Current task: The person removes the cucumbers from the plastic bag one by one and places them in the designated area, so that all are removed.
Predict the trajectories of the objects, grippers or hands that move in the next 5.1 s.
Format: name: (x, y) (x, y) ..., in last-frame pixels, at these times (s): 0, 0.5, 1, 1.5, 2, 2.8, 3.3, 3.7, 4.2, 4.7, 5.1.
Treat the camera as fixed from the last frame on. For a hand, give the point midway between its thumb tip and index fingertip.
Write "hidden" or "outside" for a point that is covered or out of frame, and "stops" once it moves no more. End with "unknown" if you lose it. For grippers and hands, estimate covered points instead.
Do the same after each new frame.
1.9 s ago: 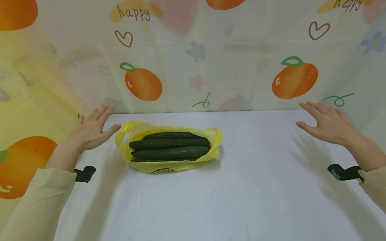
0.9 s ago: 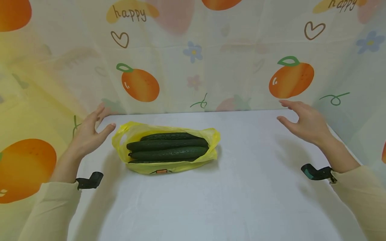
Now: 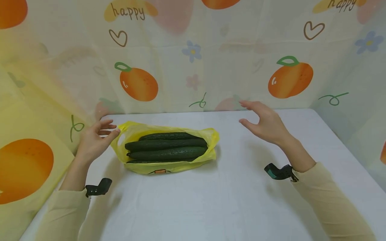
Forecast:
dark green cucumber: (166, 154) (166, 154) (166, 154) (166, 154) (166, 154) (166, 155) (166, 155) (167, 155) (163, 150) (170, 139) (192, 124)
left hand: (115, 126) (116, 132) (116, 132) (114, 132) stops
right hand: (238, 113) (215, 118) (196, 125) (179, 133) (171, 145) (169, 154) (168, 154) (168, 153) (166, 146) (177, 136) (196, 124)

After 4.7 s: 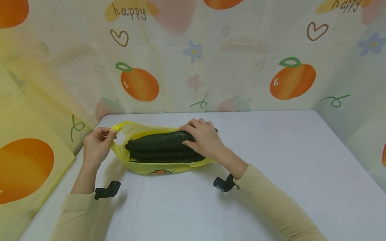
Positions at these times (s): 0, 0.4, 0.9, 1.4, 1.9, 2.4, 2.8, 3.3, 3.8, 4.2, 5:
dark green cucumber: (171, 140) (193, 125) (216, 118) (234, 114) (249, 119) (255, 123) (257, 125) (257, 126) (257, 128) (258, 129) (258, 132)
right hand: (178, 137) (197, 125) (219, 118) (238, 115) (252, 120) (257, 123) (259, 125) (260, 126) (259, 127) stops

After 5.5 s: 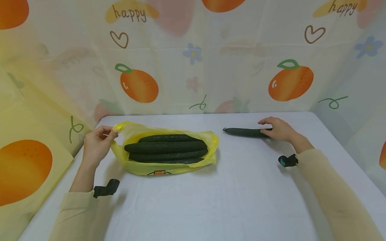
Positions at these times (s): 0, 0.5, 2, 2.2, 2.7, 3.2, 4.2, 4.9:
right hand: (256, 127) (248, 122) (198, 125) (188, 127) (170, 134) (165, 142) (165, 147) (164, 147)

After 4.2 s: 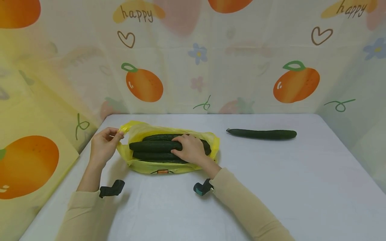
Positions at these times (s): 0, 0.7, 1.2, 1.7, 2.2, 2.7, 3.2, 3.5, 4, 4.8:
thick dark green cucumber: (169, 147) (170, 146) (168, 146) (166, 142) (164, 139) (168, 135) (181, 131) (194, 126) (214, 118) (240, 117)
right hand: (168, 146) (168, 146) (167, 145) (167, 141) (165, 138) (170, 134) (184, 130) (195, 126) (217, 120) (242, 118)

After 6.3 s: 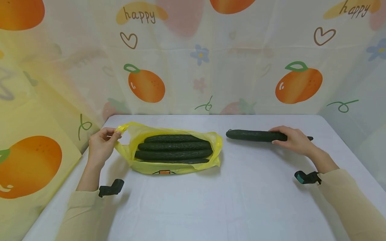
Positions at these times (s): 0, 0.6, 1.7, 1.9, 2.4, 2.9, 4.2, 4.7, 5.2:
right hand: (266, 137) (268, 140) (268, 141) (268, 142) (269, 140) (266, 137) (242, 124) (223, 123) (202, 126)

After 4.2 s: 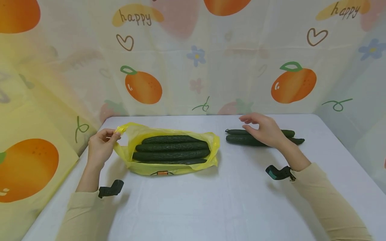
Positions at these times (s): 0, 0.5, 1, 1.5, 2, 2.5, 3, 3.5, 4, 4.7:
right hand: (239, 124) (219, 123) (199, 126) (184, 130) (172, 140) (169, 149) (170, 153) (169, 154) (167, 156) (167, 157)

